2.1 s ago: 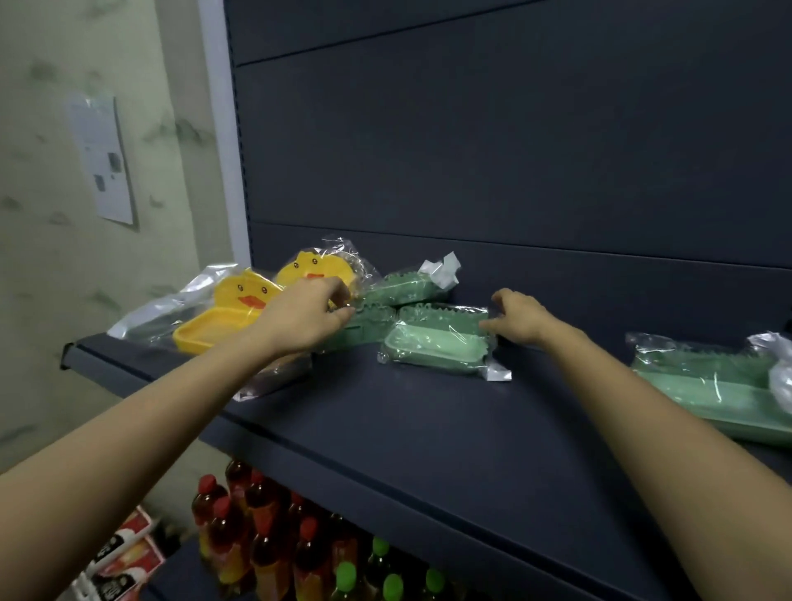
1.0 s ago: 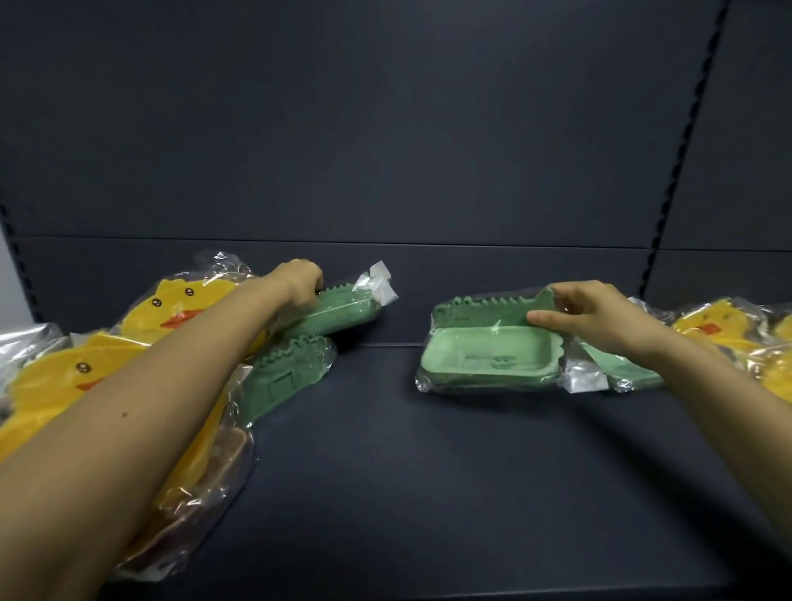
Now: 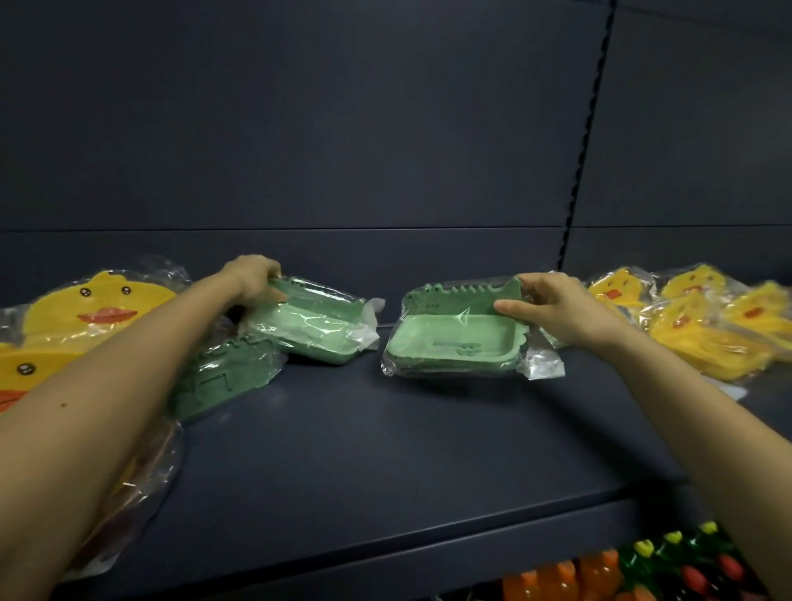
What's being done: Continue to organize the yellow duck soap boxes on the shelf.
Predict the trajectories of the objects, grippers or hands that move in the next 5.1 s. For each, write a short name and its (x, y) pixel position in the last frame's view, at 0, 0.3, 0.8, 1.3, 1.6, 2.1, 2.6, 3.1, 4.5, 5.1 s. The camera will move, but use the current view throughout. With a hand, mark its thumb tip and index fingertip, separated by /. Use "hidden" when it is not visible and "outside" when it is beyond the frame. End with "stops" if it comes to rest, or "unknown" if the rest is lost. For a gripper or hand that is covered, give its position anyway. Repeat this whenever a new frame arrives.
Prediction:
green crocodile soap box: (458, 331) (523, 312) outside outside outside outside outside outside outside hidden
green crocodile soap box: (309, 321) (355, 286) (646, 302) outside outside outside outside outside outside hidden
left hand: (288, 293)/(277, 277) (324, 263)/(306, 259) (592, 274)/(578, 275) outside outside outside outside outside outside outside
right hand: (493, 301)/(535, 309) (562, 291)/(566, 293) outside outside outside outside outside outside outside outside

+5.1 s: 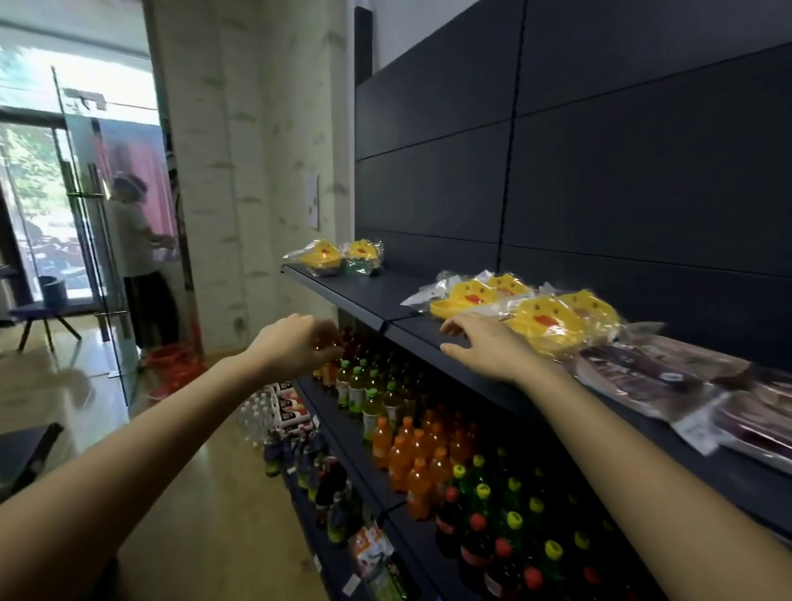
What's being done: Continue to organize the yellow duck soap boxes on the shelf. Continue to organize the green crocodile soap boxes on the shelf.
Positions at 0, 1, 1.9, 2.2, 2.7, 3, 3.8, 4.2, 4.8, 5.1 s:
yellow duck soap box: (321, 257) (321, 257) (321, 257) (320, 256) (324, 258) (319, 231) (338, 232) (362, 236) (386, 256) (397, 275)
yellow duck soap box: (363, 250) (363, 250) (363, 250) (363, 250) (363, 250) (361, 254) (361, 237) (369, 243) (387, 261) (402, 279)
left hand: (345, 346)/(340, 337) (292, 279)/(289, 278) (288, 247)/(291, 244) (307, 242)/(309, 236) (316, 240)/(321, 244) (310, 220)/(313, 222) (326, 220)/(327, 220) (345, 223)/(349, 224) (363, 240)/(370, 240) (373, 253)/(380, 254)
right hand: (437, 342)/(437, 325) (348, 266)/(353, 263) (333, 252)/(339, 252) (348, 245)/(354, 244) (363, 244)/(368, 242) (365, 243)/(373, 234) (367, 226)/(375, 223) (378, 230)/(388, 229) (403, 246)/(417, 243) (421, 265)/(437, 264)

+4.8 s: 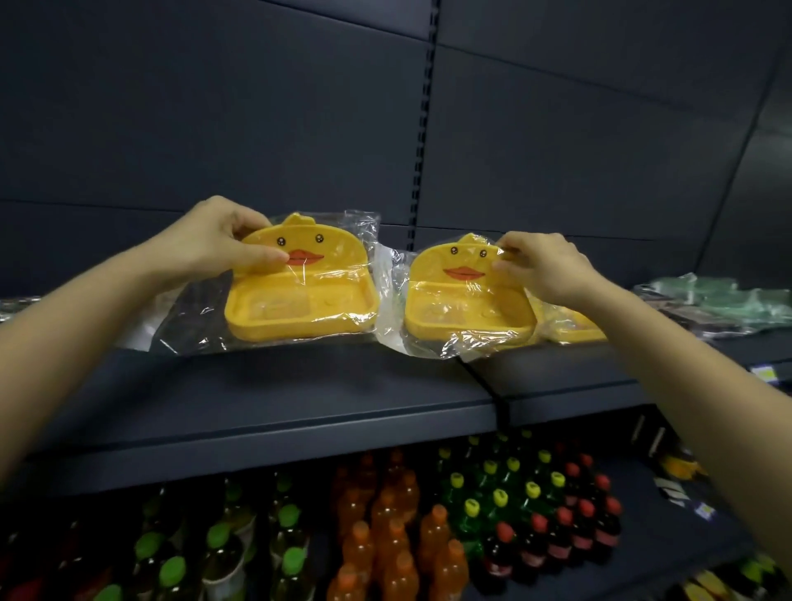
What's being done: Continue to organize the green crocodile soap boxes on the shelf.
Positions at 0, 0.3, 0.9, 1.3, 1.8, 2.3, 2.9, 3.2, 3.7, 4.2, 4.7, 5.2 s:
green crocodile soap box: (37, 329) (37, 329) (37, 329) (37, 329) (37, 329) (37, 329) (37, 329) (37, 329) (37, 329) (37, 329) (22, 335) (58, 348)
yellow duck soap box: (302, 280) (396, 313) (498, 359) (489, 349) (482, 350) (483, 341) stops
yellow duck soap box: (469, 292) (562, 317) (667, 324) (617, 342) (606, 337) stops
left hand: (294, 255)/(294, 251) (404, 285)/(400, 282) (519, 333)/(496, 331) (535, 325)/(480, 325) (503, 316)/(491, 285) (463, 353)/(434, 324) outside outside outside outside outside outside
right hand: (492, 257)/(490, 246) (581, 285)/(574, 278) (673, 302)/(678, 304) (622, 322)/(622, 323) (607, 313)/(591, 293) (549, 310)/(517, 291) (278, 359)/(238, 346) (161, 355)/(135, 346) (103, 273)/(99, 274) (60, 261)/(114, 288) outside/(24, 334) (52, 307)/(63, 321)

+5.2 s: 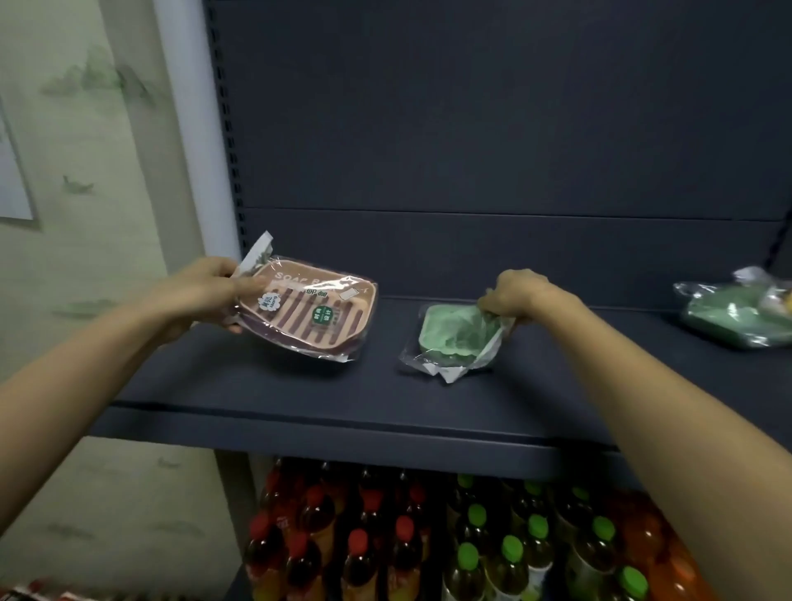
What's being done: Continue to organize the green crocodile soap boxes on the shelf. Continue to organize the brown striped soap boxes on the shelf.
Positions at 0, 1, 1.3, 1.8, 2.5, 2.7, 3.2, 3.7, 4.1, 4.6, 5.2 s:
green crocodile soap box: (459, 336) outside outside outside outside outside outside outside outside outside hidden
light brown striped soap box: (308, 307) (787, 345) outside outside outside outside outside outside stops
left hand: (273, 279)/(268, 290) (759, 315)/(714, 321) outside outside outside outside outside outside outside outside outside
right hand: (484, 303)/(501, 316) outside outside outside outside outside outside outside outside outside outside

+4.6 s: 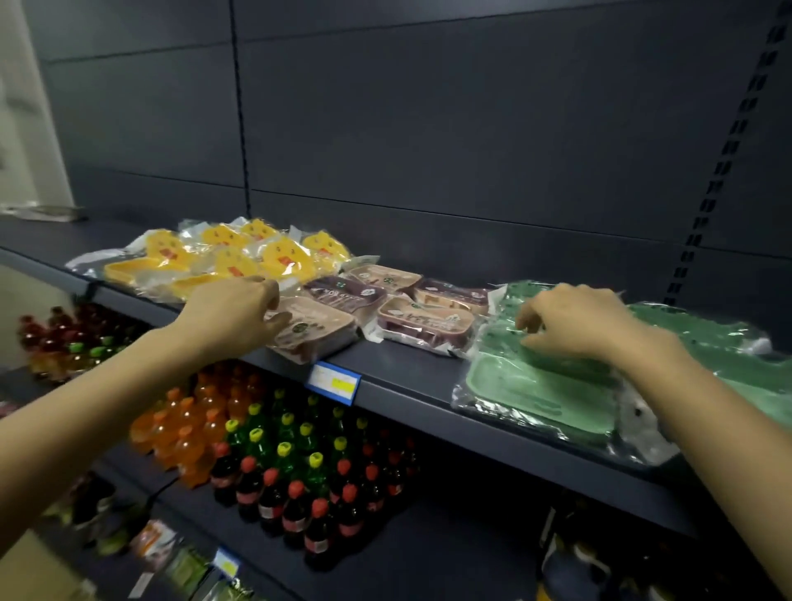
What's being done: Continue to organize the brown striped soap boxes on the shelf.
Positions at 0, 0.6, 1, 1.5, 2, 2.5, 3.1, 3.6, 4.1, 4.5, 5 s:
green crocodile soap box: (190, 231) (190, 231) (190, 231) (190, 231) (190, 231) (190, 231) (190, 231) (190, 231) (188, 237) (139, 186) (107, 157)
dark brown striped soap box: (49, 213) (49, 213) (49, 213) (49, 213) (49, 213) (49, 213) (66, 215) (111, 210) (125, 210) (94, 179) (86, 174)
left hand: (299, 303)/(279, 292) (5, 275)/outside outside outside outside (12, 197)/outside (48, 211)/(37, 211) (90, 203)/(80, 202) (97, 201)/(97, 205) (67, 172)/(59, 176) (59, 162)/(63, 166)
right hand: (521, 327)/(513, 322) (179, 271)/(181, 257) (28, 249)/(38, 242) (20, 206)/(30, 202) (52, 210)/(63, 206) (64, 211)/(79, 209) (74, 218)/(90, 218) (138, 198)/(151, 198) (184, 219)/(192, 219) (138, 165)/(148, 161) (91, 119)/(107, 113)

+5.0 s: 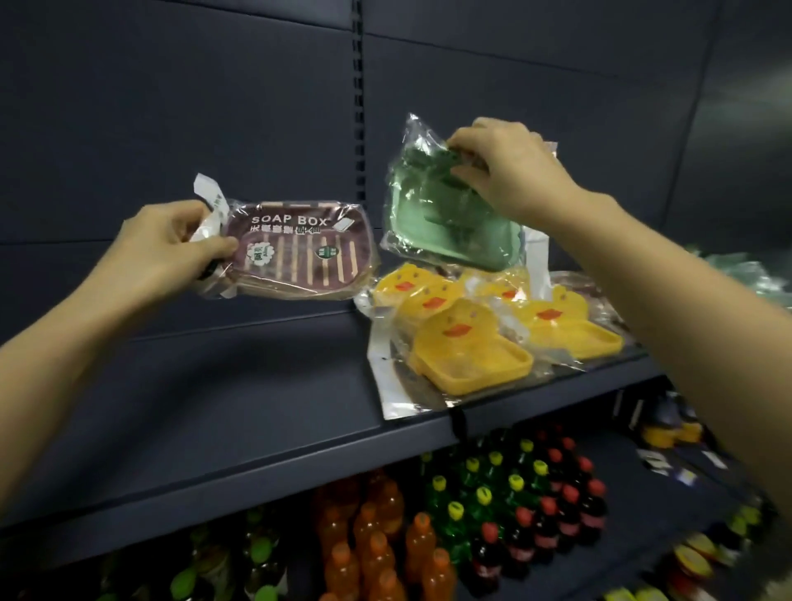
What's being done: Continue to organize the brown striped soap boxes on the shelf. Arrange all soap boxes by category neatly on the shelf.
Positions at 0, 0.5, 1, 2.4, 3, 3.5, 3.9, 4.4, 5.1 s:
green crocodile soap box: (452, 212) (752, 252) outside outside (778, 287) (778, 290) (770, 293) stops
dark brown striped soap box: (298, 250) (572, 281) (732, 298) (668, 321) (684, 325) (682, 334) stops
left hand: (240, 239)/(225, 247) (557, 271)/(534, 282) (723, 279)/(694, 285) (712, 296)/(708, 296) (746, 288)/(728, 275) (744, 275)/(733, 270) (751, 273)/(738, 275) (683, 264)/(674, 265) (651, 245)/(638, 247)
right hand: (457, 156)/(450, 144) (766, 203)/(733, 192) outside outside (785, 269)/(766, 260) (786, 273)/(774, 268) (773, 277)/(759, 271) (729, 260)/(718, 257) (706, 242)/(695, 240)

